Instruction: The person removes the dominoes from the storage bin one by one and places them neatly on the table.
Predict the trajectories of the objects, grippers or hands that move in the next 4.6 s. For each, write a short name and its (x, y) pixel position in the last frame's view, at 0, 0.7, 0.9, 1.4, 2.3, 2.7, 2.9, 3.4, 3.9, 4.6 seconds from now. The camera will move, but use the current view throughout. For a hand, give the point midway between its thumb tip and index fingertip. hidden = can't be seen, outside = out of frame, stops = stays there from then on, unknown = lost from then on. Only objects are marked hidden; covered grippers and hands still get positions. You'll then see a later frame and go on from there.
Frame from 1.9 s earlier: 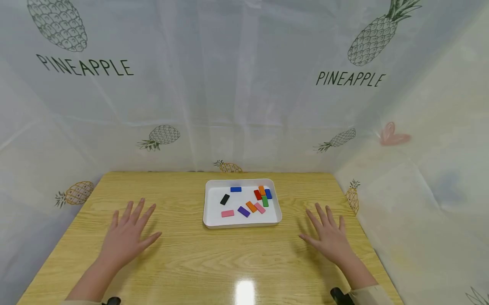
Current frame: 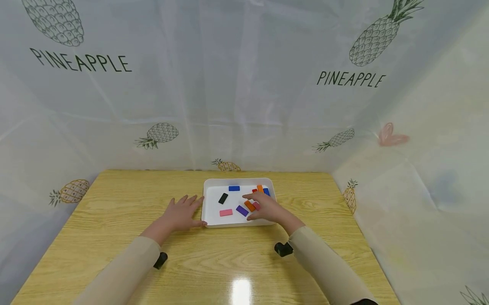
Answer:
purple domino: (242, 210) (242, 210) (242, 210) (242, 206) (242, 218) (231, 234) (228, 237) stops
right hand: (246, 211) (241, 215) (242, 216) (241, 211) (242, 223) (230, 238) (228, 241) (225, 242) (225, 244) (234, 232)

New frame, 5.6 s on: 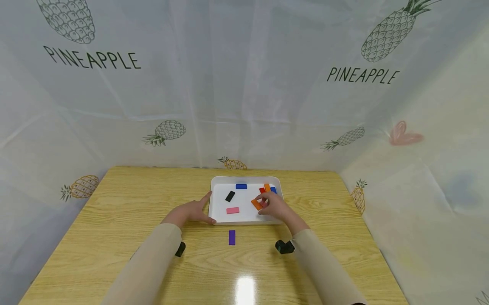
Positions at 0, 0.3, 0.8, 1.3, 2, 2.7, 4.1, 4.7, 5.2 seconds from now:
orange domino: (257, 204) (257, 204) (256, 204) (256, 202) (251, 200) (249, 211) (242, 236) stops
right hand: (257, 209) (257, 209) (256, 208) (255, 207) (252, 204) (249, 214) (240, 241) stops

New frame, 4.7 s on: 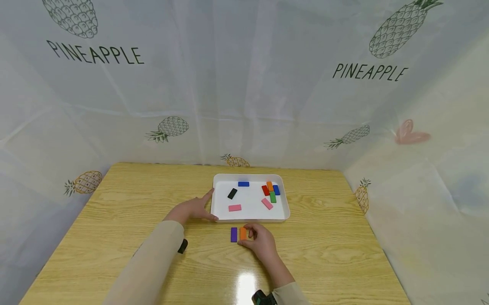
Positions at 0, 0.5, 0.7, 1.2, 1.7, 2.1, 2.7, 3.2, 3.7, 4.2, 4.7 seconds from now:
pink domino: (235, 208) (235, 208) (235, 208) (235, 208) (235, 208) (235, 208) (235, 208) (235, 207) (239, 207) (246, 208) (251, 217)
right hand: (242, 239) (241, 239) (242, 237) (244, 214) (238, 209) (238, 210) (239, 211) (240, 211) (243, 211) (251, 213) (257, 222)

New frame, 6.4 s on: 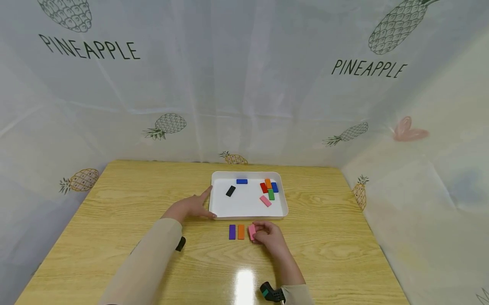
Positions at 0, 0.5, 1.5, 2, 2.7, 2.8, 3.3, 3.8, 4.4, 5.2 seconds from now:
red domino: (264, 188) (264, 188) (264, 188) (264, 188) (264, 188) (264, 188) (264, 188) (263, 188) (263, 188) (262, 201)
right hand: (254, 233) (252, 235) (251, 235) (259, 214) (263, 193) (264, 193) (265, 191) (263, 190) (261, 191) (261, 205)

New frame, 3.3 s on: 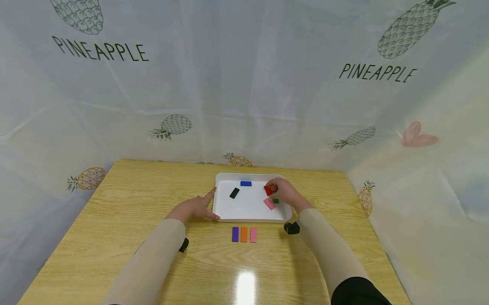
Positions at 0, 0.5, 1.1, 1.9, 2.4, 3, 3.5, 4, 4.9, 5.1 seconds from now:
red domino: (268, 191) (268, 191) (267, 191) (266, 204) (266, 219) (264, 234) stops
right hand: (269, 194) (267, 193) (265, 193) (265, 208) (264, 224) (262, 238) (261, 242) (261, 241) (265, 240) (271, 230)

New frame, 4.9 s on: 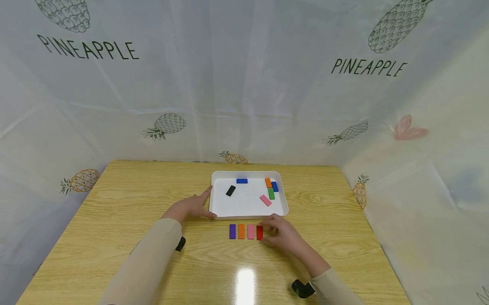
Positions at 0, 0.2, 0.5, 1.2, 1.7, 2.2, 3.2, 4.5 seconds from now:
green domino: (271, 194) (271, 194) (271, 194) (271, 194) (271, 194) (271, 193) (272, 194) (279, 209)
right hand: (262, 236) (268, 226) (275, 212) (276, 197) (275, 195) (273, 196) (274, 197) (281, 213)

